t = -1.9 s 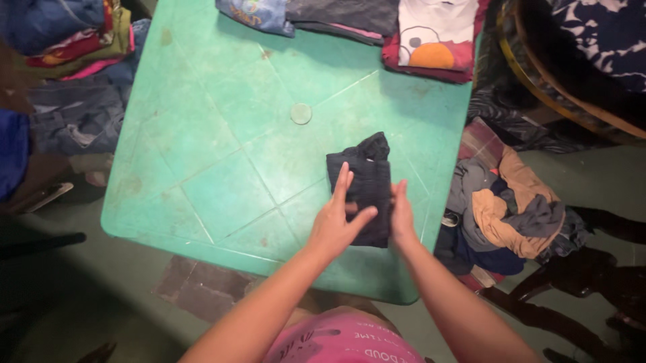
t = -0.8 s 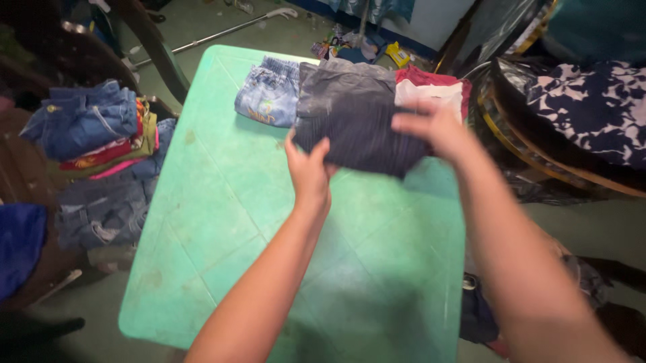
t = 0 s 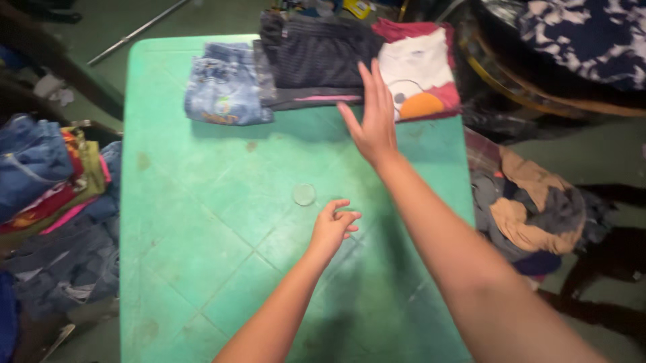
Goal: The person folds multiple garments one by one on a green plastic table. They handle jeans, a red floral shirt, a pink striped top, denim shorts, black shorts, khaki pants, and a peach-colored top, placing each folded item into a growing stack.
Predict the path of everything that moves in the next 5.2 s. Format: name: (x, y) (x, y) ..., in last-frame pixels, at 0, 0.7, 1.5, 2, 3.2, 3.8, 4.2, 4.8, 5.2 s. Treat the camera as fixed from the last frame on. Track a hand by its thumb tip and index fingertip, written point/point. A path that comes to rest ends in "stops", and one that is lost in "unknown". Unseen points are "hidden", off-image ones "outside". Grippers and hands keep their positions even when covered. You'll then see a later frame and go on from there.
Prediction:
khaki drawstring pants: hidden hidden (438, 160) (438, 160) (544, 136) (598, 254) (547, 345) outside outside
wooden chair with plaid seat: (530, 227) (530, 227) (533, 208) outside stops
left hand: (352, 214)/(348, 203) (514, 234)/(481, 228) (520, 215)/(472, 206) (442, 182)/(426, 187) (557, 163)/(553, 159) (499, 250)/(495, 216) (478, 342)/(460, 296) (571, 354)/(499, 286) unknown
right hand: (341, 107)/(365, 67) (480, 207)/(477, 194) (468, 188)/(468, 179) (460, 172)/(450, 164) (541, 157)/(521, 143) (618, 235)/(562, 213) (554, 235)/(488, 226) outside (633, 318)/(577, 284)

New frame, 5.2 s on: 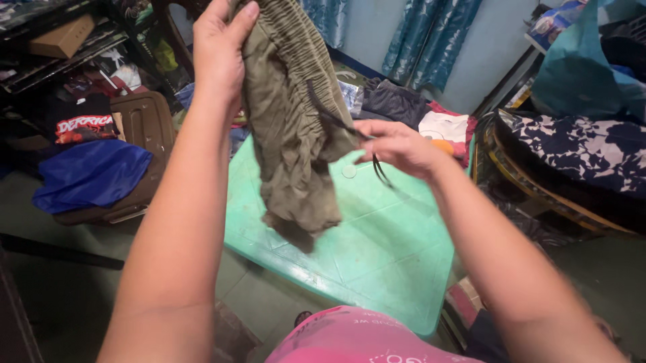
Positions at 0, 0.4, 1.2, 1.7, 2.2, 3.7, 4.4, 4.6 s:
khaki drawstring pants: (293, 126) (291, 130) (244, 90) (266, 130) (326, 145) (270, 189) (237, 218) (225, 204)
left hand: (259, 11)/outside (253, 60)/(247, 54) (174, 18)/(149, 3) (192, 47)/(182, 43) (266, 164)/(273, 175) (337, 202)/(293, 172) (229, 164)/(248, 159) (205, 178)/(207, 151)
right hand: (367, 153)/(358, 145) (333, 133)/(329, 119) (320, 21)/(331, 13) (348, 62)/(359, 58) (337, 116)/(327, 114) (315, 144)/(301, 140) (294, 164)/(281, 181) (297, 131)/(304, 137)

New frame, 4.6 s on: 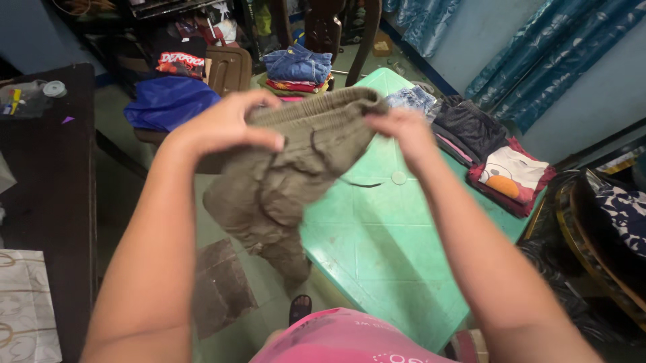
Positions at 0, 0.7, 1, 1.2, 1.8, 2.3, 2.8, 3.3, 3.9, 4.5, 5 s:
khaki drawstring pants: (283, 176) (321, 132) (332, 177) (339, 158) (343, 163) (339, 176) (348, 184) (383, 162) (377, 213) (344, 203) (326, 189)
left hand: (274, 147)/(282, 122) (257, 29)/outside (316, 78)/(307, 63) (299, 144)/(304, 172) (295, 169)/(293, 153) (272, 131)/(267, 134) (312, 173)/(299, 141) (316, 251)/(325, 248) (264, 183)/(268, 180) (232, 158)/(217, 165) (211, 137)/(198, 150)
right hand: (368, 126)/(373, 133) (461, 9)/outside (358, 73)/(348, 72) (377, 59)/(367, 63) (398, 84)/(395, 66) (424, 180)/(421, 158) (433, 186)/(428, 167) (475, 79)/(451, 69) (518, 229)/(524, 212) (427, 280)/(453, 277) (314, 222)/(320, 196)

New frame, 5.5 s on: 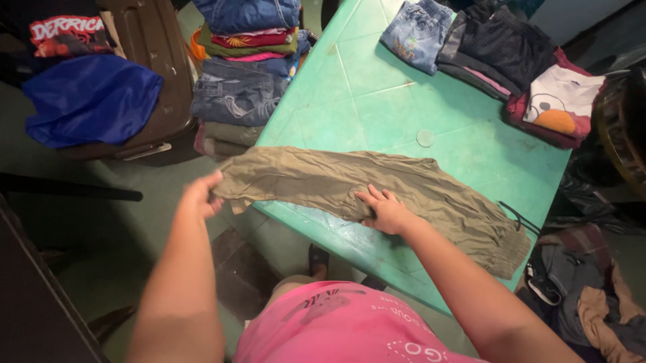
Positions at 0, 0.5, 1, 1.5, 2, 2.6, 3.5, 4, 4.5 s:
khaki drawstring pants: (363, 187) (363, 187) (376, 190) (376, 188) (382, 198) (384, 213) (400, 221) (398, 224) (394, 222)
left hand: (220, 171)/(213, 176) (194, 150)/(187, 146) (235, 163)/(240, 184) (233, 166)/(233, 156) (233, 187)/(252, 203) (219, 168)/(221, 167) (437, 268)/(417, 263) (415, 278)/(410, 271) (403, 276)/(398, 270)
right hand: (365, 228)/(358, 195) (370, 238)/(366, 193) (373, 208)/(372, 191) (362, 238)/(360, 199) (471, 216)/(509, 217) (579, 262)/(571, 254) (443, 255)/(440, 251) (442, 257)/(435, 249) (427, 248)/(423, 243)

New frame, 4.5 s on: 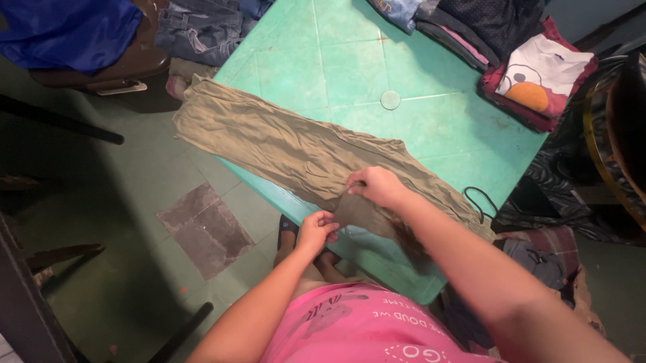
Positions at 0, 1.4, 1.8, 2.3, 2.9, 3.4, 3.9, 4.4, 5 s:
khaki drawstring pants: (331, 166) (319, 148) (334, 149) (345, 159) (355, 156) (382, 187) (395, 194) (437, 219) (421, 218)
left hand: (336, 224)/(334, 219) (175, 102)/(178, 95) (232, 129)/(239, 92) (233, 111)/(219, 100) (281, 136)/(276, 126) (308, 165)/(295, 144) (351, 167)/(346, 154) (428, 218)/(435, 203) (388, 206)/(384, 189)
right hand: (352, 192)/(350, 187) (257, 156)/(263, 120) (288, 123)/(291, 121) (266, 148)/(288, 126) (261, 158)/(289, 142) (313, 191)/(344, 170) (323, 209)/(371, 183) (428, 250)/(451, 241) (439, 247)/(444, 224)

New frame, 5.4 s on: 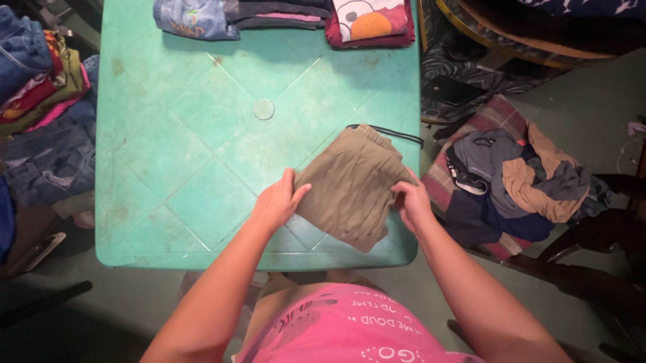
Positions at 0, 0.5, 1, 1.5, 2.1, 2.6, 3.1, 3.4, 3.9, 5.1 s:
khaki drawstring pants: (351, 189) (346, 183) (194, 167) (58, 189) outside (15, 156) (15, 156) (15, 156) hidden hidden
peach-colored top: (537, 187) (537, 187) (537, 187) (537, 187) (537, 187) (537, 187) (537, 187) (537, 187) (537, 187) (512, 192)
left hand: (306, 190)/(290, 183) (321, 182)/(300, 157) (127, 188)/(171, 171) outside/(6, 191) outside outside (94, 234)/(98, 222) (216, 276)/(223, 266) (367, 277)/(378, 267) (471, 231)/(461, 223)
right hand: (393, 188)/(392, 166) (365, 174)/(363, 167) (215, 238)/(158, 207) (83, 161)/(90, 169) outside/(10, 125) outside (162, 211)/(152, 173) (292, 269)/(300, 233) (411, 293)/(422, 272) (526, 212)/(533, 200)

